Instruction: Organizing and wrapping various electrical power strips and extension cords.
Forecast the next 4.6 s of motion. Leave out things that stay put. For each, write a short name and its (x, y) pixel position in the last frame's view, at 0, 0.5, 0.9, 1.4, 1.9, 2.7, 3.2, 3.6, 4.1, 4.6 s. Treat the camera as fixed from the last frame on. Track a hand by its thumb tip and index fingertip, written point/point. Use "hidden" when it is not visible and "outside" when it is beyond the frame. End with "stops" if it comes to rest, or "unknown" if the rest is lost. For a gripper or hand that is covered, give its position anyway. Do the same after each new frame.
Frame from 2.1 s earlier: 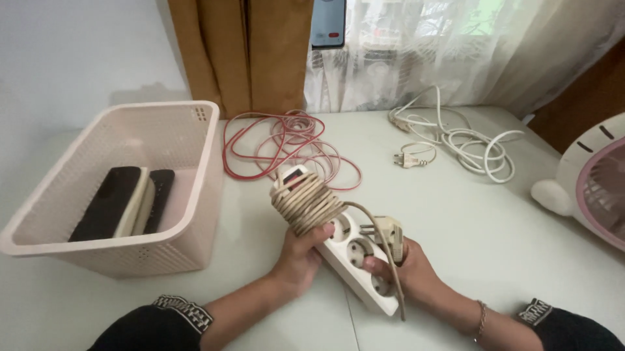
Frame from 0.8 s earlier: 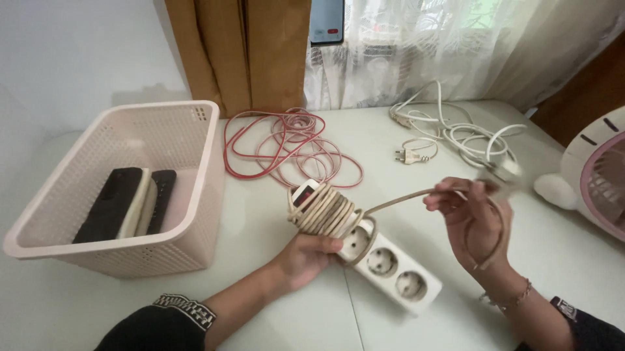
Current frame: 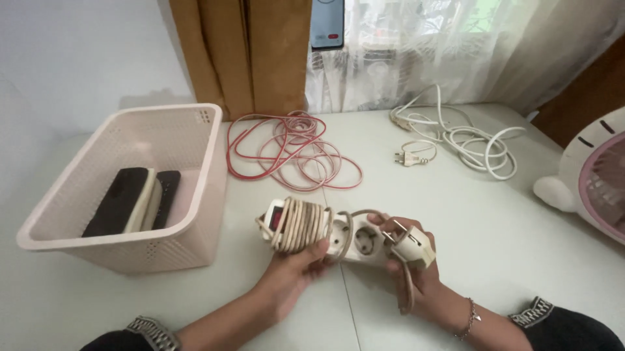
white power strip with beige cord: (337, 234) (321, 272) (327, 266) (336, 266) (339, 269) (337, 260) (335, 261) (334, 261) (341, 249) (329, 236)
left hand: (323, 243)/(325, 238) (329, 306)/(323, 327) (355, 302)/(354, 240) (333, 305)/(321, 255) (341, 314)/(319, 256) (334, 303)/(314, 243) (327, 293)/(311, 247) (331, 297)/(315, 224) (328, 293)/(326, 236) (320, 274)/(309, 219)
right hand: (388, 263)/(397, 231) (380, 268)/(374, 231) (381, 264)/(375, 229) (390, 245)/(383, 214) (353, 204)/(329, 195) (367, 170)/(340, 176) (365, 194)/(345, 183) (341, 263)/(338, 251) (363, 296)/(364, 293) (445, 189)/(435, 192)

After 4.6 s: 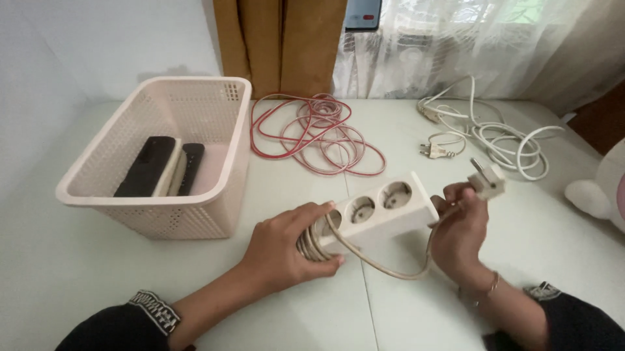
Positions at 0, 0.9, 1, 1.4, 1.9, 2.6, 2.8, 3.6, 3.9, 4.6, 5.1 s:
white power strip with beige cord: (347, 224) (360, 278) (359, 280) (349, 275) (352, 268) (345, 245) stops
left hand: (336, 261)/(329, 205) (337, 303)/(361, 246) (336, 303)/(354, 252) (333, 311)/(364, 246) (341, 302)/(359, 245) (339, 284)/(356, 220) (342, 282)/(356, 219) (342, 282)/(357, 223) (342, 281)/(359, 222) (341, 280)/(355, 224) (340, 283)/(353, 225)
right hand: (471, 187)/(459, 189) (405, 246)/(381, 240) (395, 256)/(379, 247) (375, 309)/(359, 287) (386, 271)/(376, 253) (396, 277)/(364, 250) (416, 288)/(371, 267) (451, 246)/(459, 213) (467, 247)/(473, 209) (494, 197)/(475, 189) (489, 187)/(461, 178)

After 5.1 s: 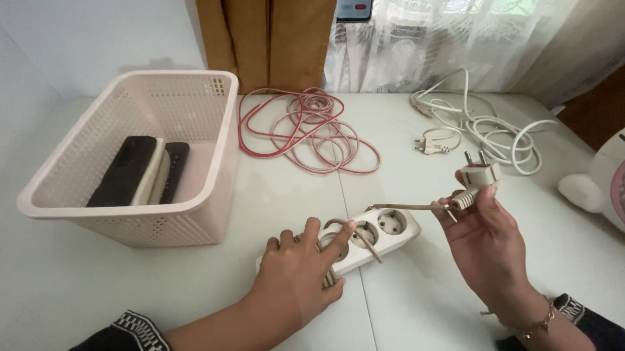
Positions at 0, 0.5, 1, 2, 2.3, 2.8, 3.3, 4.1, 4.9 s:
white power strip with beige cord: (345, 247) (345, 246) (342, 247) (336, 250) (334, 250) (347, 265) (365, 286) (367, 292) (371, 301)
left hand: (337, 288)/(350, 227) (338, 285)/(351, 223) (338, 285)/(347, 223) (334, 288)/(332, 242) (339, 291)/(327, 250) (347, 325)/(338, 268) (355, 320)/(362, 312) (322, 294)/(349, 274) (337, 336)/(352, 290)
right hand: (491, 187)/(461, 177) (483, 185)/(451, 177) (475, 205)/(441, 188) (386, 265)/(376, 233) (385, 256)/(375, 229) (389, 253)/(378, 227) (389, 273)/(369, 249) (419, 260)/(382, 262) (419, 238)/(384, 237)

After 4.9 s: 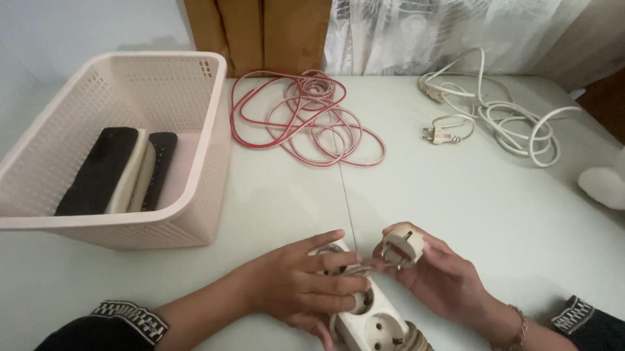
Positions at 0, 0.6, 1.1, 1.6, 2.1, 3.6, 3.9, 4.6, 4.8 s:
white power strip with beige cord: (371, 314) (392, 305) (387, 310) (391, 300) (391, 301) (382, 286) stops
left hand: (334, 350)/(351, 302) (349, 337)/(344, 288) (354, 333)/(346, 284) (360, 319)/(346, 286) (331, 285)/(338, 243) (371, 323)/(357, 268) (372, 326)/(359, 273) (373, 326)/(363, 268) (370, 327)/(354, 262)
right hand: (428, 245)/(387, 241) (425, 274)/(402, 241) (406, 312)/(377, 267) (397, 285)/(384, 257) (384, 280)/(370, 257) (389, 286)/(374, 249) (391, 288)/(379, 254) (381, 291)/(376, 262) (382, 290)/(380, 263)

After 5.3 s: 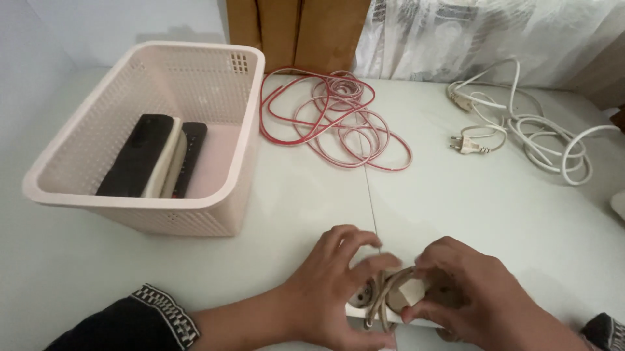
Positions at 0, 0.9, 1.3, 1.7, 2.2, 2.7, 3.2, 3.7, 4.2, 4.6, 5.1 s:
white power strip with beige cord: (418, 300) (434, 293) (432, 296) (428, 299) (427, 287) (411, 271) (393, 257) (394, 267) (422, 240) (420, 243) (430, 242)
left hand: (385, 335)/(390, 262) (378, 324)/(404, 298) (386, 321)/(403, 298) (385, 325)/(403, 291) (383, 299)/(361, 239) (352, 242)/(334, 233) (333, 227)/(317, 231) (325, 260)/(313, 249) (375, 278)/(356, 208) (381, 286)/(366, 232) (379, 290)/(362, 231)
right hand: (412, 312)/(415, 269) (417, 320)/(412, 282) (413, 317)/(415, 287) (437, 336)/(427, 288) (483, 337)/(431, 252) (530, 345)/(438, 227) (435, 325)/(433, 222) (439, 320)/(421, 240) (460, 249)/(475, 216) (455, 249)/(473, 224) (455, 241)/(484, 223)

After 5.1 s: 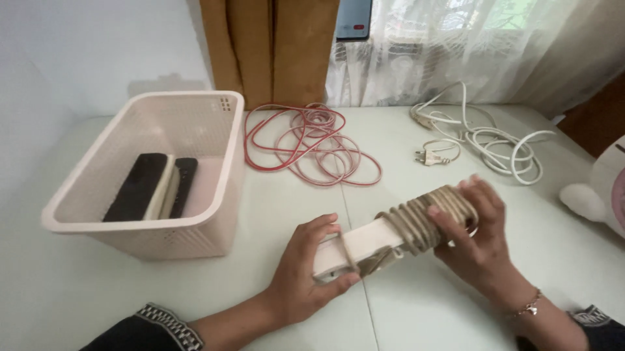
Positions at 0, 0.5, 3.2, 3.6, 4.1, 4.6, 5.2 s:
white power strip with beige cord: (391, 234) (434, 160) (541, 178) (348, 225) (318, 236) (317, 254) (326, 244)
left hand: (352, 279)/(333, 229) (338, 324)/(332, 285) outside/(197, 341) (214, 188)/(219, 168) (250, 249)/(290, 200) (244, 260)/(279, 204) (263, 266)/(270, 228)
right hand: (417, 233)/(429, 212) (414, 219)/(452, 168) (535, 276)/(516, 195) (402, 302)/(404, 189) (361, 289)/(355, 204) (359, 297)/(354, 214) (362, 292)/(360, 213)

